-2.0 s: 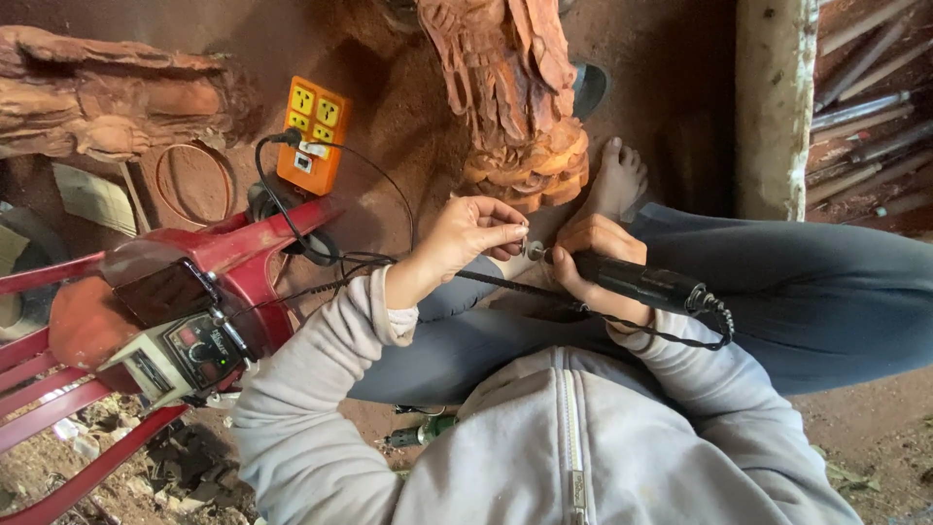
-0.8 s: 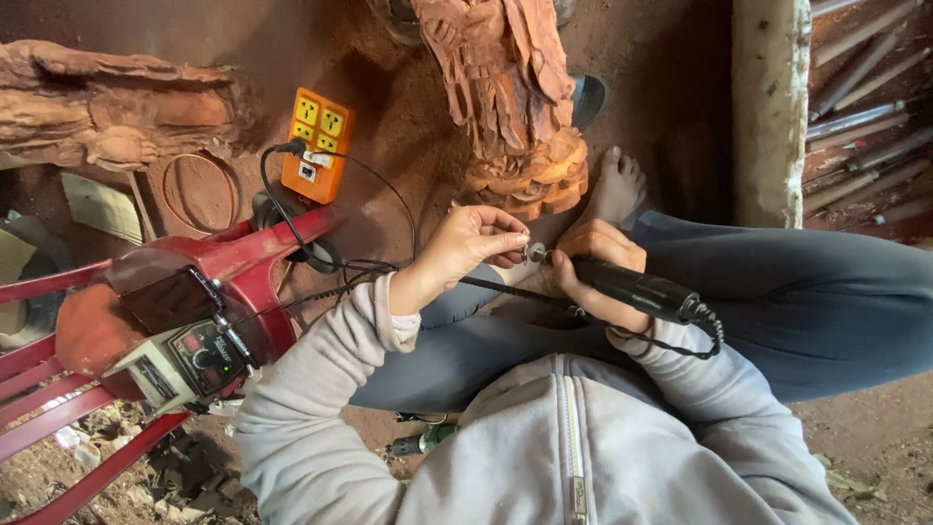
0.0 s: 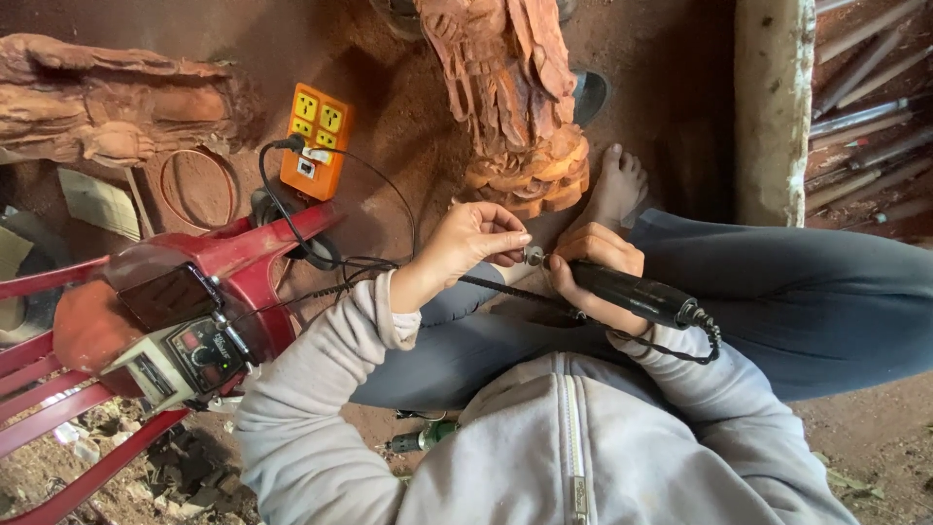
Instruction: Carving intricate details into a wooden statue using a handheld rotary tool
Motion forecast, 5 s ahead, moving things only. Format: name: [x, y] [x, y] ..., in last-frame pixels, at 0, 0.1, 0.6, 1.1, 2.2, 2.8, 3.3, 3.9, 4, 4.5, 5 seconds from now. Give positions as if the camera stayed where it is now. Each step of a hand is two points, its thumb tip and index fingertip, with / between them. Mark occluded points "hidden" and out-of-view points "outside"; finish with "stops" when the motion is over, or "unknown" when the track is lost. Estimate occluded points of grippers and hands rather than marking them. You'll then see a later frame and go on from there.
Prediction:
black handheld rotary tool: [627, 292] [627, 292] [623, 293] [631, 289] [639, 289] [625, 311] [633, 297] [643, 289] [643, 291] [627, 306] [627, 301]

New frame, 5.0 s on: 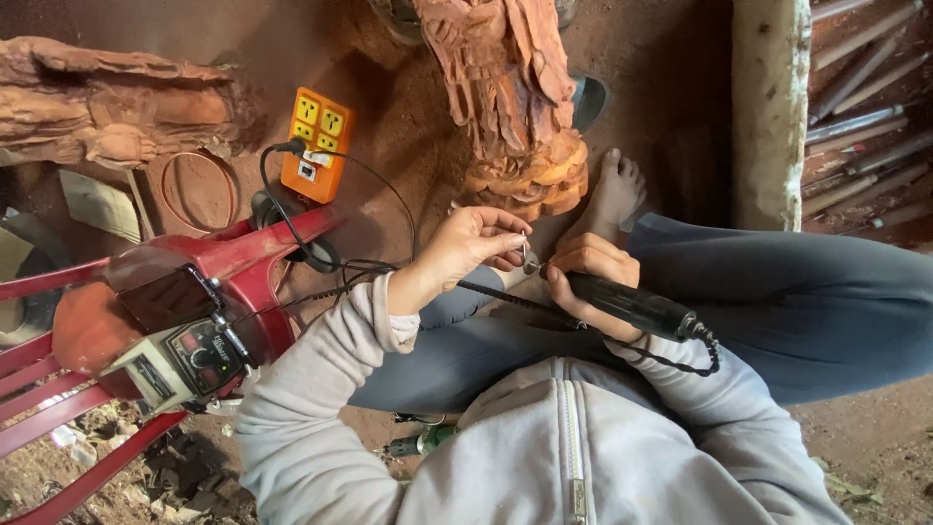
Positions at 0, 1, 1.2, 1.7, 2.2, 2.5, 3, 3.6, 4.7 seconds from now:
black handheld rotary tool: [624, 303] [639, 295] [638, 295] [629, 306] [639, 292] [630, 303] [613, 287] [606, 280] [612, 259]
thin metal carving bit: [523, 251] [521, 244] [518, 244] [520, 243] [525, 250] [505, 229] hidden hidden hidden
small grinding disc bit: [531, 264] [538, 260] [535, 261] [532, 266] [534, 260] [545, 245] [556, 201] [544, 204] hidden
left hand: [522, 239]/[524, 228] [518, 233]/[521, 224] [515, 230]/[520, 221] [517, 236]/[525, 222] [524, 247]/[532, 232] [501, 219]/[514, 204] [432, 244]/[453, 241] [242, 341]/[230, 325] [258, 333]/[236, 320]
right hand: [545, 264]/[552, 275] [555, 256]/[561, 266] [555, 259]/[563, 270] [549, 265]/[556, 276] [555, 260]/[559, 265] [564, 255]/[567, 255] [567, 249]/[573, 235] [558, 238]/[569, 233] [563, 224]/[580, 221]

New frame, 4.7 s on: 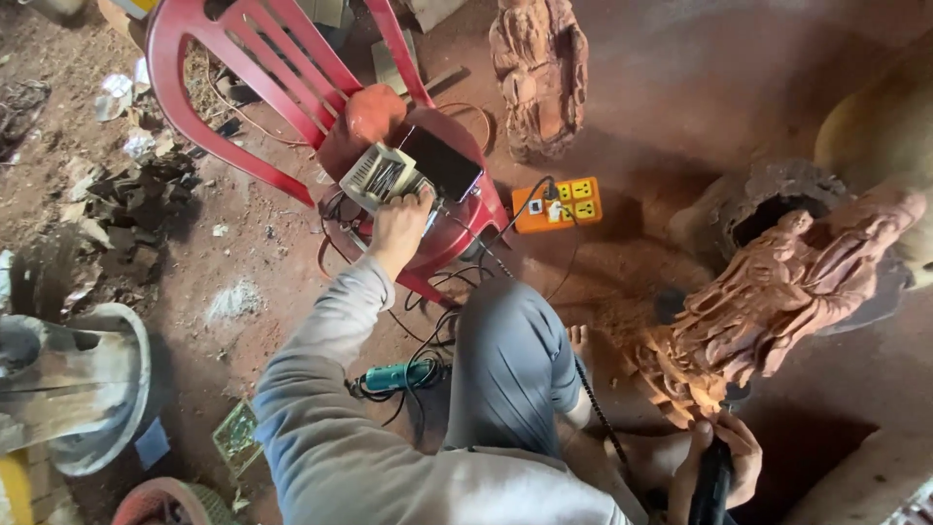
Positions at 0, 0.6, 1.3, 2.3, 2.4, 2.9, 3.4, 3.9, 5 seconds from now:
black handheld rotary tool: [713, 478] [719, 483] [702, 432] [660, 464] [678, 471] [698, 440] [654, 442] [635, 439] [630, 428]
small grinding disc bit: hidden hidden [772, 384] [766, 479] [786, 491] [779, 461] [711, 398] [631, 324] hidden
left hand: [411, 207]/[421, 186] [434, 215]/[428, 199] [690, 477]/[674, 463] [636, 497]/[618, 477] [644, 500]/[625, 482] [662, 459]/[647, 445] [697, 427]/[728, 405] [627, 321]/[628, 309] [594, 345]/[615, 342]
right hand: [706, 426]/[718, 437] [717, 429]/[729, 444] [712, 397]/[725, 389] outside/[638, 522] unknown

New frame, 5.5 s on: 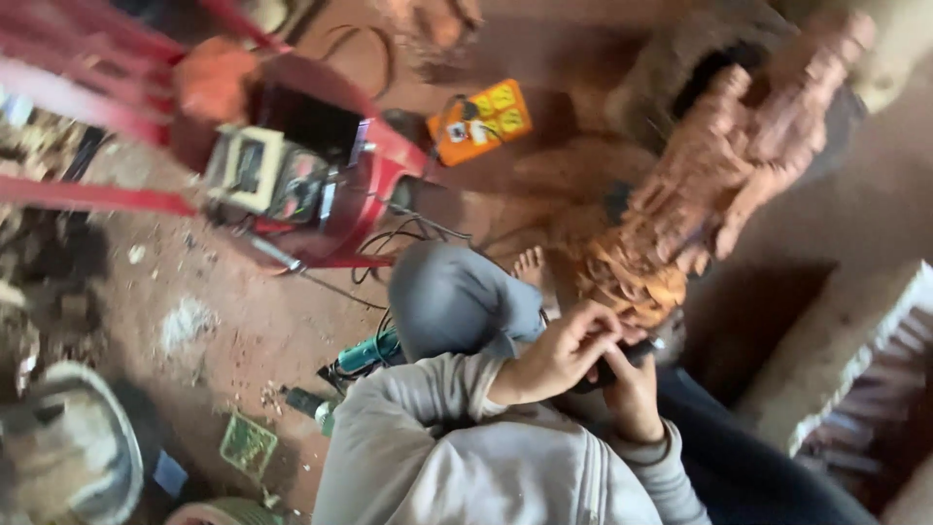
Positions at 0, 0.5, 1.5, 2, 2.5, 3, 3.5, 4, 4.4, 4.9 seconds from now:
black handheld rotary tool: [615, 365] [596, 354] [592, 346] [594, 347] [593, 345] [588, 346] [579, 355] [566, 348] [579, 350] [580, 365]
thin metal carving bit: hidden hidden hidden hidden [629, 321] [630, 321] [615, 319] [594, 318] stops
left hand: [615, 340]/[620, 332] [577, 338]/[580, 336] [608, 311]/[628, 295] [629, 321]/[634, 309] [631, 317]/[636, 308] [631, 317]/[639, 311] [621, 315]/[629, 310] [600, 311]/[603, 305] [607, 308]/[605, 306] [611, 311]/[606, 311]
right hand: [610, 343]/[609, 333] [566, 341]/[567, 345] [565, 334]/[563, 349] [567, 337]/[564, 353] [566, 335]/[565, 348] [563, 336]/[563, 348] [556, 340]/[552, 355] [548, 341]/[547, 358] [557, 342]/[559, 358] [556, 349]/[555, 372]

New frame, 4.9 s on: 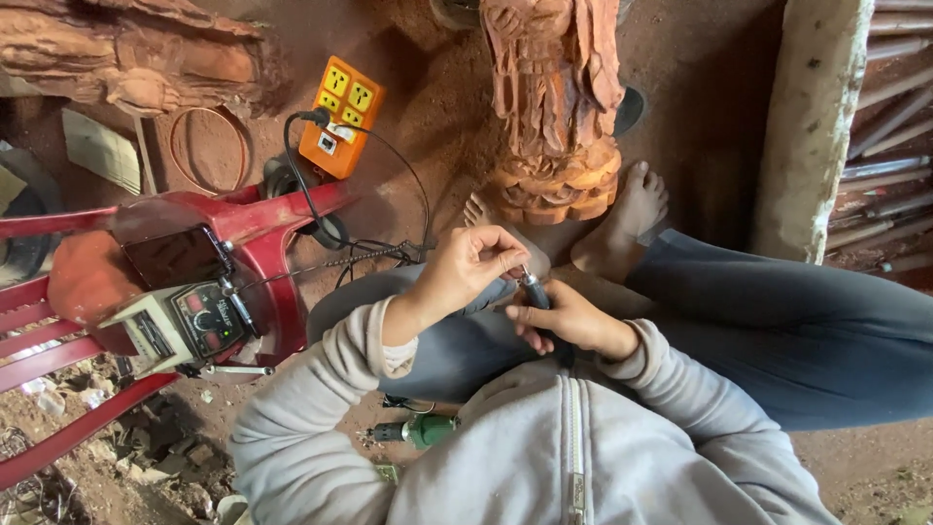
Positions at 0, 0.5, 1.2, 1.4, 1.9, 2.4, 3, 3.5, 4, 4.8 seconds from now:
black handheld rotary tool: [542, 311] [574, 264] [607, 283] [600, 289] [594, 267] [582, 300] [568, 273] [571, 274] [566, 260] [559, 258]
thin metal carving bit: [523, 270] [608, 239] [668, 235] [651, 230] [649, 215] [638, 233] [612, 202] [614, 200] [608, 189] [599, 174]
left hand: [525, 254]/[526, 254] [570, 293]/[553, 233] [596, 327]/[593, 303] [585, 335]/[582, 346] [590, 309]/[573, 286] [577, 330]/[576, 352] [565, 315]/[563, 289] [560, 312]/[573, 296] [561, 300]/[551, 258] [561, 297]/[541, 270]
right hand: [510, 310]/[523, 331] [553, 249]/[537, 264] [703, 215]/[668, 222] [692, 204]/[667, 214] [685, 187]/[670, 195] [672, 180]/[660, 208] [632, 163]/[634, 182] [641, 158]/[629, 189] [622, 163]/[610, 186] [599, 201]/[583, 204]

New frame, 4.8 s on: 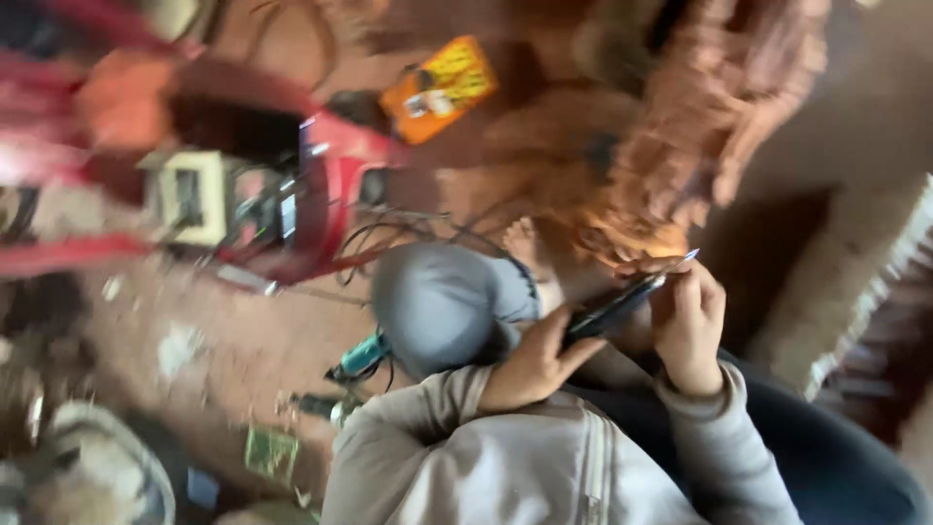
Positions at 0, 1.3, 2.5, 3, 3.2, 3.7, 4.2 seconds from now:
black handheld rotary tool: [609, 311] [631, 289] [568, 252] [575, 291] [614, 298] [658, 257] [613, 301]
thin metal carving bit: [684, 260] [664, 213] [565, 217] [573, 254] [623, 269] [679, 217] [644, 222]
black smartphone: [241, 128] [267, 90] [539, 307] [539, 360] [574, 351] [628, 319] [220, 141]
left hand: [601, 344]/[590, 314] [236, 92]/[232, 82] [539, 285]/[540, 263] [502, 334]/[527, 321] [551, 362]/[562, 338] [578, 369]/[568, 360] [176, 218]/[172, 204]
right hand: [669, 280]/[645, 276] [625, 266]/[619, 277] [554, 338]/[553, 267] [576, 343]/[554, 329] [604, 345]/[589, 334] [677, 295]/[645, 283] [663, 287]/[608, 278]

